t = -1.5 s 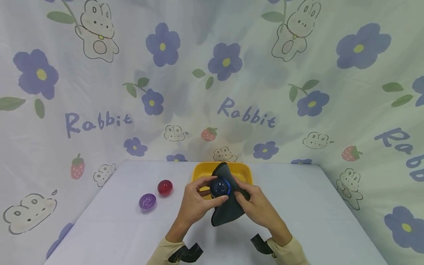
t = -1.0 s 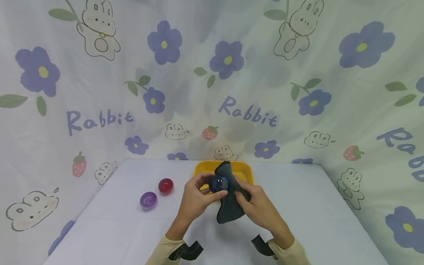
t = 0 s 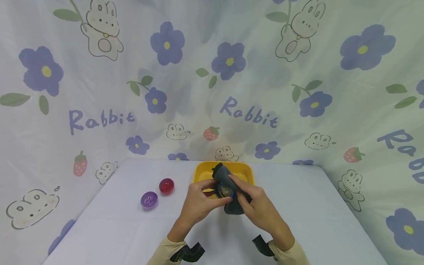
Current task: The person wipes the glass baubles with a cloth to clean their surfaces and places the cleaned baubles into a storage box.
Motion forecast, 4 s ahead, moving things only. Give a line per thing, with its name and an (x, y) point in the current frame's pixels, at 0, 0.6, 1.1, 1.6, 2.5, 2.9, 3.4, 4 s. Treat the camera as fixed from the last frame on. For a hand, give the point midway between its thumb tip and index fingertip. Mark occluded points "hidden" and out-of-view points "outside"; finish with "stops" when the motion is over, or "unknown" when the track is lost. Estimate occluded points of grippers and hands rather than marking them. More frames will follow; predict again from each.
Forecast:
blue glass bauble: (226, 191) (226, 190) (222, 184) (218, 182) (224, 190) (224, 189) (220, 183) (219, 186)
left hand: (221, 191) (221, 190) (216, 185) (213, 181) (220, 190) (219, 189) (216, 184) (214, 184)

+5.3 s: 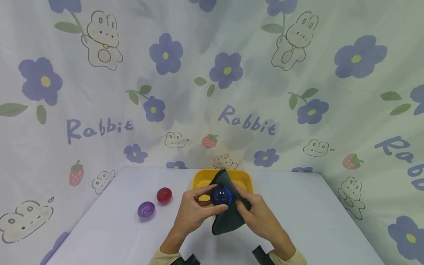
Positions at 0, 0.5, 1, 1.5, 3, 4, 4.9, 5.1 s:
blue glass bauble: (221, 197) (216, 190) (216, 192) (223, 201) (218, 195) (222, 202) (220, 197) (219, 197)

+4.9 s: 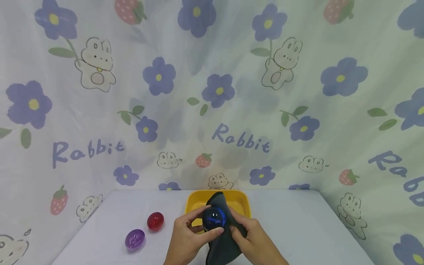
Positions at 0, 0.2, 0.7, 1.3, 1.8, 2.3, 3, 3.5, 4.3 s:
blue glass bauble: (215, 219) (213, 218) (213, 218) (221, 228) (220, 226) (218, 219) (215, 214) (216, 214) (213, 209)
dark gray and yellow cloth: (225, 230) (225, 230) (226, 223) (223, 220) (229, 230) (229, 229) (229, 228) (231, 225) (236, 219)
left hand: (209, 216) (208, 213) (207, 215) (216, 226) (216, 225) (213, 219) (210, 214) (209, 215) (206, 211)
right hand: (218, 219) (218, 219) (217, 221) (217, 220) (222, 217) (222, 215) (223, 214) (227, 213) (235, 206)

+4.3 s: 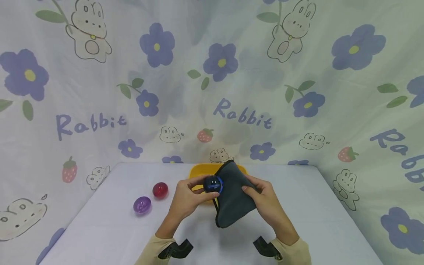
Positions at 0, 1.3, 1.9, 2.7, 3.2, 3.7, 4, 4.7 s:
blue glass bauble: (213, 185) (208, 177) (208, 181) (211, 185) (209, 188) (217, 190) stops
dark gray and yellow cloth: (234, 194) (255, 177) stops
left hand: (207, 186) (200, 178) (200, 182) (204, 188) (200, 185) (179, 180) (160, 178) (136, 195)
right hand: (234, 182) (265, 168) stops

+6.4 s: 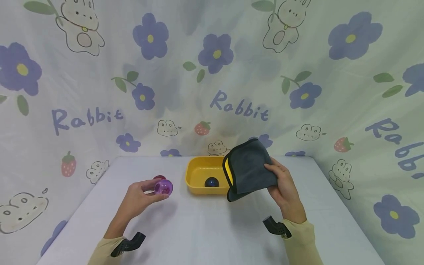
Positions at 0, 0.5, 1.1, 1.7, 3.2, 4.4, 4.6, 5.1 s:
purple glass bauble: (164, 188) (185, 178) (208, 173) (220, 175) (224, 177) (216, 170) (216, 171) (218, 176)
dark gray and yellow cloth: (250, 169) (246, 170) (239, 173) (231, 175) (233, 184) (229, 185) (230, 182) (226, 175)
left hand: (156, 189) (179, 179) (203, 174) (216, 176) (220, 178) (212, 169) (212, 170) (218, 180)
right hand: (259, 159) (254, 160) (245, 163) (224, 170) (229, 171) (227, 174) (226, 174) (219, 176)

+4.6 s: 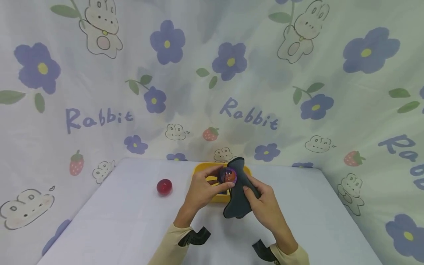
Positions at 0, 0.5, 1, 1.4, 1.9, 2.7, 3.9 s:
purple glass bauble: (227, 177) (229, 183) (231, 187) (232, 187) (226, 176) (227, 183) (230, 180)
left hand: (222, 176) (227, 187) (228, 188) (228, 187) (220, 177) (224, 186) (224, 180)

